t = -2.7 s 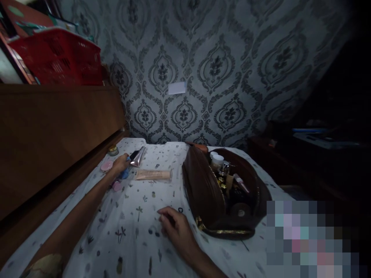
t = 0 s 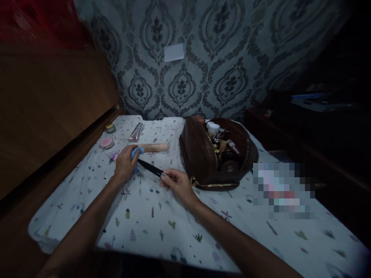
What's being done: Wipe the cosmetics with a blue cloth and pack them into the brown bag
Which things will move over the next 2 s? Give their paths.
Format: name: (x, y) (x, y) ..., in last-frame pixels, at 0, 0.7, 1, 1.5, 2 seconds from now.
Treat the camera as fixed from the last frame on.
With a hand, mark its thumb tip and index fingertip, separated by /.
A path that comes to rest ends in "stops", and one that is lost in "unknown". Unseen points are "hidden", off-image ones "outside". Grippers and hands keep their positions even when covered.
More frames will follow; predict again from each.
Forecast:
blue cloth: (136, 154) (141, 166) (156, 165) (140, 170) (144, 183)
black cosmetic tube: (151, 168) (152, 171) (157, 171) (151, 173) (154, 174)
left hand: (138, 149)/(139, 147) (143, 159)/(145, 154) (158, 163)/(159, 158) (142, 158)/(144, 152) (156, 167)/(151, 175)

